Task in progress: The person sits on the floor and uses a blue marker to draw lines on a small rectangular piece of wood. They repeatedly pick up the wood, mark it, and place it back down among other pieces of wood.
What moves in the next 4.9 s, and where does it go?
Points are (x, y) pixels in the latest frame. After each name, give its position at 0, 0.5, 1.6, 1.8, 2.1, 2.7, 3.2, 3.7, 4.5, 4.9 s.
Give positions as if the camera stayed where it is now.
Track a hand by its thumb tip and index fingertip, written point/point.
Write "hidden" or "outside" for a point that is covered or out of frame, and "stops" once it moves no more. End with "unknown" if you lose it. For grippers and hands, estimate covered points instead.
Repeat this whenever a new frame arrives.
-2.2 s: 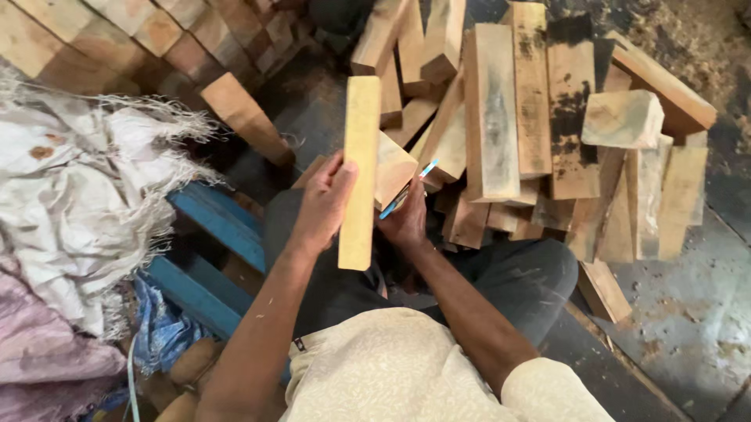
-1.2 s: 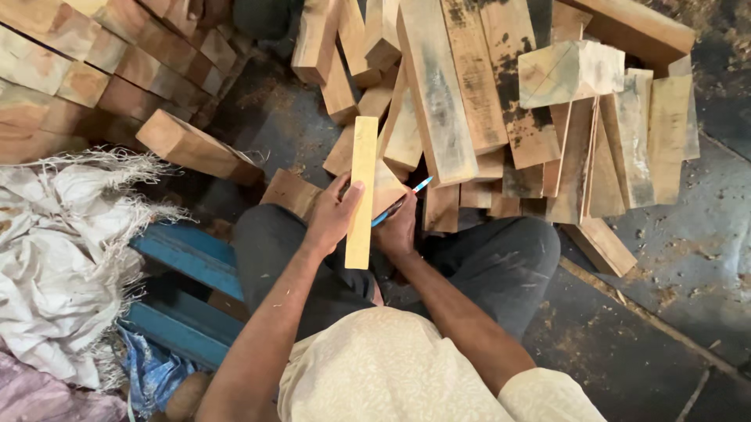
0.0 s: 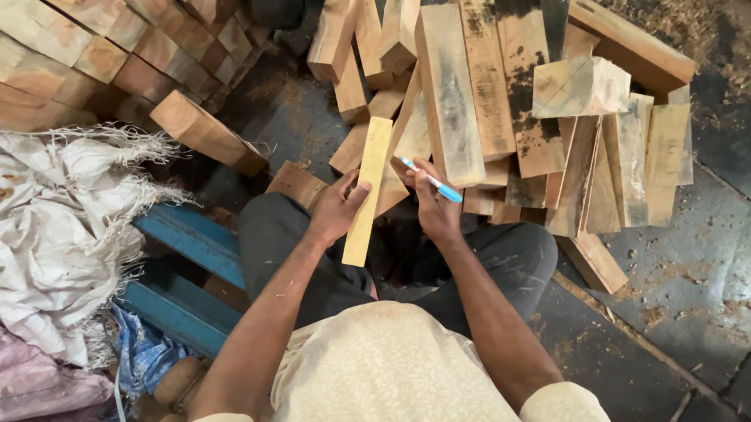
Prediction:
flat yellow wooden ruler strip: (367, 191) (366, 188) (367, 189) (365, 189) (365, 189) (365, 188) (367, 192) (312, 190) (362, 195) (365, 191)
blue and white marker pen: (431, 179) (416, 179) (414, 179) (413, 179) (413, 178) (408, 187) (407, 182) (396, 171) (404, 198) (403, 199)
left hand: (368, 185)/(371, 176) (369, 182)/(369, 172) (368, 183)/(364, 173) (368, 183)/(367, 175) (367, 182)/(365, 175) (368, 181)/(366, 175) (370, 184)/(367, 176) (305, 181)/(315, 177) (359, 188)/(364, 182) (367, 186)/(365, 175)
right hand: (420, 173)/(414, 162) (402, 173)/(400, 163) (400, 174)/(397, 165) (399, 173)/(397, 164) (399, 173)/(396, 165) (391, 185)/(392, 179) (391, 192)/(393, 199) (397, 203)/(383, 155) (371, 214)/(404, 181) (366, 215)/(405, 181)

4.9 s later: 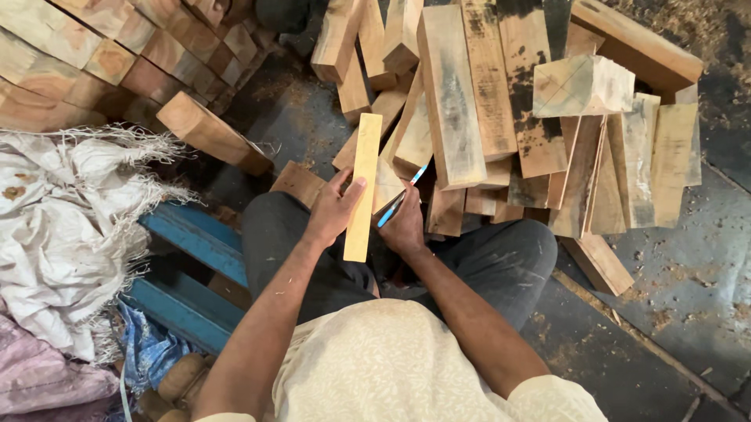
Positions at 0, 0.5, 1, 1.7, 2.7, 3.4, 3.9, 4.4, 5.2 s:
flat yellow wooden ruler strip: (363, 188) (364, 183) (365, 183) (357, 230) (359, 223) (359, 215) (357, 184) (359, 181) (280, 181)
blue and white marker pen: (401, 196) (404, 192) (403, 191) (398, 231) (400, 229) (400, 218) (418, 175) (402, 164) (410, 201)
long pale yellowish wood block: (383, 188) (386, 185) (386, 184) (380, 222) (382, 221) (381, 212) (378, 177) stops
left hand: (363, 183)/(363, 173) (366, 177)/(368, 169) (367, 177)/(364, 167) (356, 231)/(353, 216) (357, 229)/(354, 212) (356, 219)/(354, 204) (357, 177)/(358, 167) (359, 175)/(360, 167) (266, 179)/(276, 171)
right hand: (365, 212)/(403, 178) (373, 209)/(406, 176) (377, 205)/(405, 175) (369, 246)/(399, 212) (372, 245)/(398, 212) (369, 239)/(396, 199) (406, 171)/(404, 160) (388, 158)/(386, 153) (369, 224)/(409, 186)

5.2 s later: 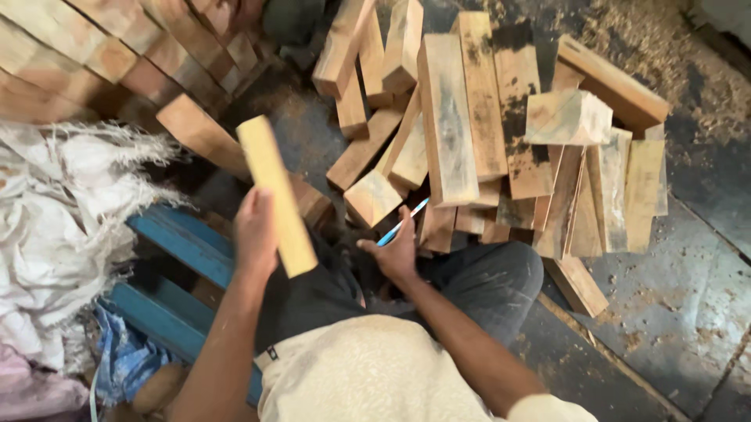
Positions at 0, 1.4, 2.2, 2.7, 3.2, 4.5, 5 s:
flat yellow wooden ruler strip: (277, 196) (229, 238) (230, 231) (233, 224) (334, 212) (363, 212) (362, 212)
blue and white marker pen: (402, 223) (408, 45) (241, 82) (361, 111) (407, 200) (411, 192) (407, 198)
long pale yellowish wood block: (372, 200) (467, 94) (466, 105) stops
long reddish-brown wood block: (205, 137) (205, 137) (263, 138) (353, 162) (378, 200) (378, 204) (377, 206)
left hand: (264, 193)/(274, 186) (213, 231)/(225, 227) (213, 224)/(227, 220) (222, 221)/(236, 218) (329, 205)/(337, 199) (364, 204)/(368, 200) (363, 204)/(365, 198)
right hand: (361, 243)/(403, 208) (388, 97)/(403, 82) (239, 144)/(239, 97) (333, 195)/(354, 134) (363, 236)/(399, 190) (404, 191)/(398, 184) (400, 195)/(396, 189)

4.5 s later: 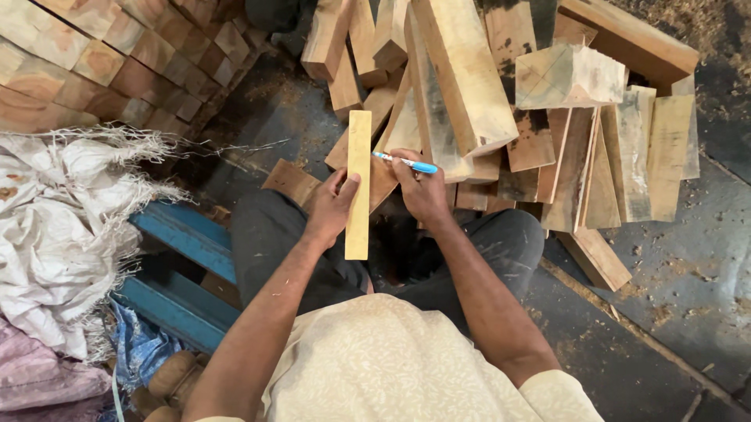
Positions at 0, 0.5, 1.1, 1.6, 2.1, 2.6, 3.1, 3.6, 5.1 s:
flat yellow wooden ruler strip: (358, 185) (357, 185) (359, 185) (359, 187) (327, 186) (327, 187) (353, 186) (355, 185) (355, 179)
blue and white marker pen: (405, 162) (400, 167) (398, 218) (399, 133) (386, 167) (400, 183) (413, 183) (407, 170) (392, 208)
long reddish-brown wood block: (380, 181) (377, 182) (380, 180) (379, 181) (363, 183) (364, 182) (371, 184) stops
left hand: (357, 176)/(362, 173) (356, 177)/(360, 172) (356, 178)/(359, 177) (358, 178)/(361, 172) (320, 176)/(334, 180) (318, 182)/(331, 178) (351, 178)/(357, 174) stops
right hand: (396, 160)/(392, 155) (392, 165)/(389, 160) (387, 220)/(386, 212) (386, 137)/(385, 146) (394, 202)/(379, 165) (362, 210)/(395, 166) (398, 193)/(409, 170) (400, 168)/(395, 160) (379, 210)/(380, 205)

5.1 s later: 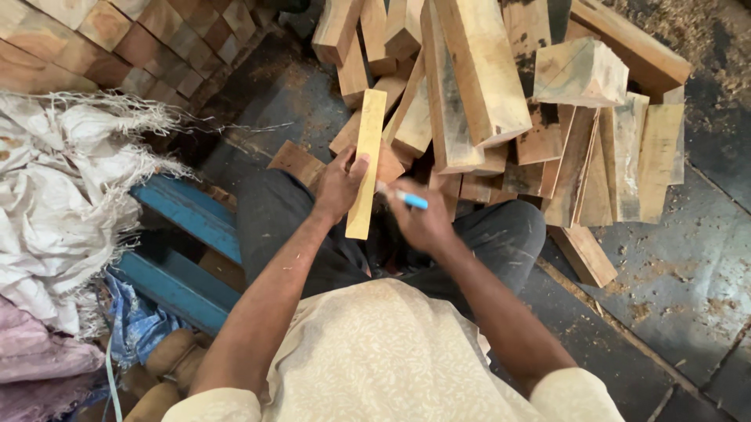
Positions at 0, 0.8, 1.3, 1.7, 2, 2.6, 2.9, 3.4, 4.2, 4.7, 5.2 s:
flat yellow wooden ruler strip: (366, 164) (266, 199) (285, 174) (317, 184) (343, 170) (365, 162) (365, 161) (366, 160) (363, 157) (310, 158) (350, 160)
blue and white marker pen: (402, 196) (360, 164) (404, 170) (413, 172) (406, 181) (442, 177) (423, 155) (414, 157) (384, 231) (390, 129) (408, 164)
long reddish-brown wood block: (387, 165) (414, 182) (372, 177) (375, 171) (377, 166) (386, 161) (385, 160) (386, 162) (384, 159) (368, 165) (378, 161)
left hand: (366, 157)/(368, 154) (249, 187)/(266, 181) (271, 166)/(289, 162) (309, 178)/(320, 173) (338, 163)/(349, 161) (363, 154)/(369, 148) (364, 151)/(369, 146) (365, 152)/(364, 146) (363, 150)/(364, 146) (302, 150)/(314, 149) (344, 153)/(356, 154)
right hand: (390, 197)/(390, 192) (368, 194)/(374, 186) (363, 196)/(399, 166) (354, 194)/(391, 165) (357, 193)/(403, 163) (438, 172)/(434, 158) (417, 151)/(413, 140) (405, 152)/(406, 145) (376, 229)/(374, 227) (381, 178)/(381, 126) (362, 182)/(402, 151)

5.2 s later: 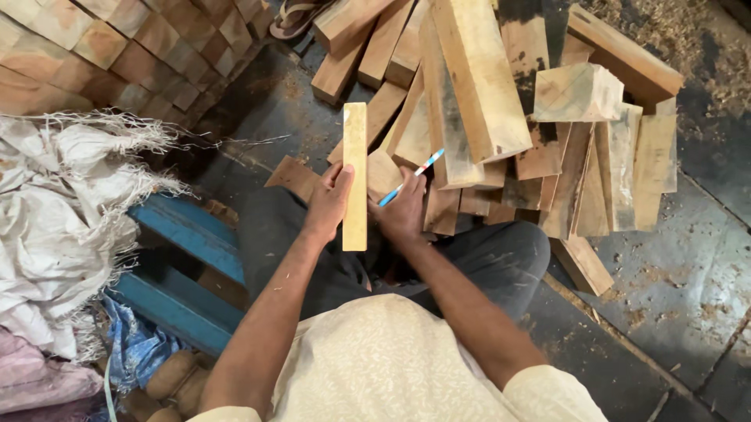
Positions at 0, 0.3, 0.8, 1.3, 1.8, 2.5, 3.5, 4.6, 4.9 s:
flat yellow wooden ruler strip: (354, 176) (366, 180) (366, 182) (367, 181) (367, 178) (368, 180) (320, 177) (290, 195) (286, 199)
blue and white marker pen: (411, 178) (415, 184) (438, 171) (421, 171) (417, 169) (415, 178) (430, 213) (394, 47) (358, 51)
long reddish-brown wood block: (381, 176) (387, 180) (388, 183) (389, 182) (388, 179) (389, 184) (383, 185) (359, 97) (355, 105)
left hand: (349, 169)/(360, 169) (365, 169)/(371, 171) (366, 172)/(369, 165) (368, 171)/(371, 167) (369, 167)/(371, 163) (370, 172)/(363, 164) (312, 170)/(324, 168) (277, 189)/(291, 185) (271, 193)/(286, 187)
right hand: (366, 197)/(405, 166) (378, 213)/(411, 172) (432, 168)/(426, 155) (415, 167)/(408, 160) (409, 167)/(405, 161) (404, 178)/(404, 170) (392, 225)/(423, 198) (363, 108)/(386, 38) (370, 107)/(355, 72)

